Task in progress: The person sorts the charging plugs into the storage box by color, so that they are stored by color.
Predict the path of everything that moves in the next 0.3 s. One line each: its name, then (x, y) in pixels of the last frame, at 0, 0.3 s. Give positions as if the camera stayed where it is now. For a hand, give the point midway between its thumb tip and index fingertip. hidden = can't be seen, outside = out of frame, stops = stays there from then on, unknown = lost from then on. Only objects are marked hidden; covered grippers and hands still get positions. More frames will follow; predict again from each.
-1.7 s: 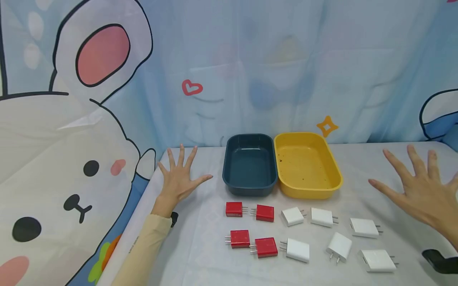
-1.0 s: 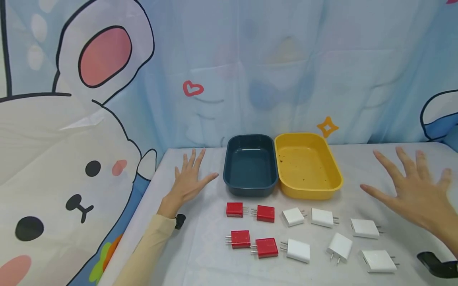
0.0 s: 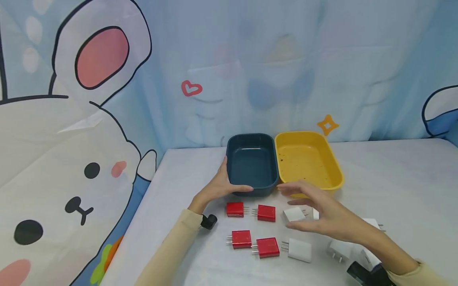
right hand: (292, 204) (276, 232)

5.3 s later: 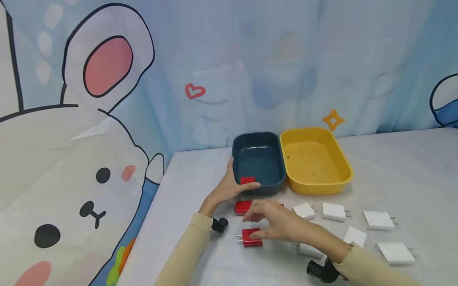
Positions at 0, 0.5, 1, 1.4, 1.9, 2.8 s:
red charging plug: (251, 237) (251, 237) (251, 237) (251, 237) (259, 232) (267, 155)
right hand: (258, 227) (255, 234) (258, 235) (259, 236) (264, 232) (275, 157)

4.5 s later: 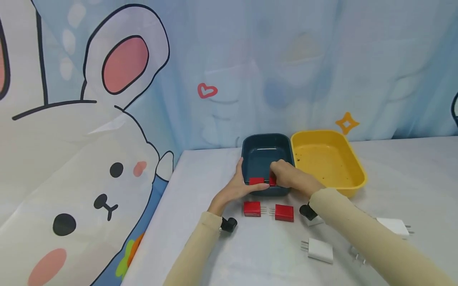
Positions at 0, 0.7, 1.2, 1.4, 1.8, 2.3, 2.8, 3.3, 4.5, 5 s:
red charging plug: (284, 213) (284, 213) (284, 213) (284, 213) (283, 212) (283, 213) (286, 215) (291, 204) (266, 166) (258, 168)
right hand: (285, 179) (292, 170) (296, 198) (295, 207) (291, 212) (291, 213) (293, 215) (298, 205) (276, 165) (270, 168)

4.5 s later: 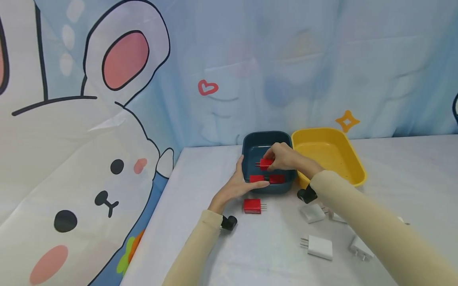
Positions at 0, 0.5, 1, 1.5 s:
red charging plug: (266, 164) (259, 166) (256, 169) (258, 170)
right hand: (277, 163) (270, 165) (267, 169) (269, 163)

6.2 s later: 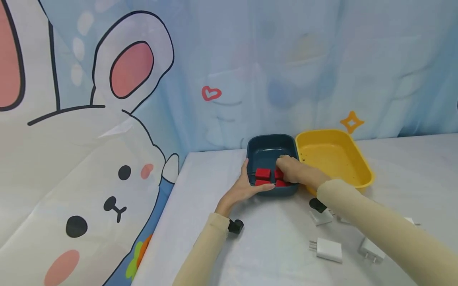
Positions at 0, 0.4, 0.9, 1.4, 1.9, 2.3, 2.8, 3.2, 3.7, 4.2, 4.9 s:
white charging plug: (329, 249) (329, 249) (329, 249) (330, 250) (330, 250) (331, 252) (345, 218) (346, 171) (327, 170) (322, 180) (322, 182)
right hand: (292, 173) (298, 177) (326, 225) (339, 245) (338, 250) (339, 252) (350, 218) (354, 173) (336, 172) (334, 181) (330, 179)

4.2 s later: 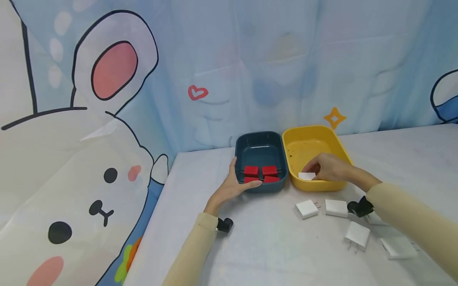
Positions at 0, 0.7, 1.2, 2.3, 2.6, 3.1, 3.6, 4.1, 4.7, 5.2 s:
white charging plug: (307, 209) (307, 209) (307, 209) (307, 210) (308, 211) (308, 212) (305, 196) (324, 160) (325, 172) (325, 175)
right hand: (319, 176) (315, 174) (322, 174) (310, 212) (312, 213) (312, 214) (311, 198) (329, 162) (333, 174) unknown

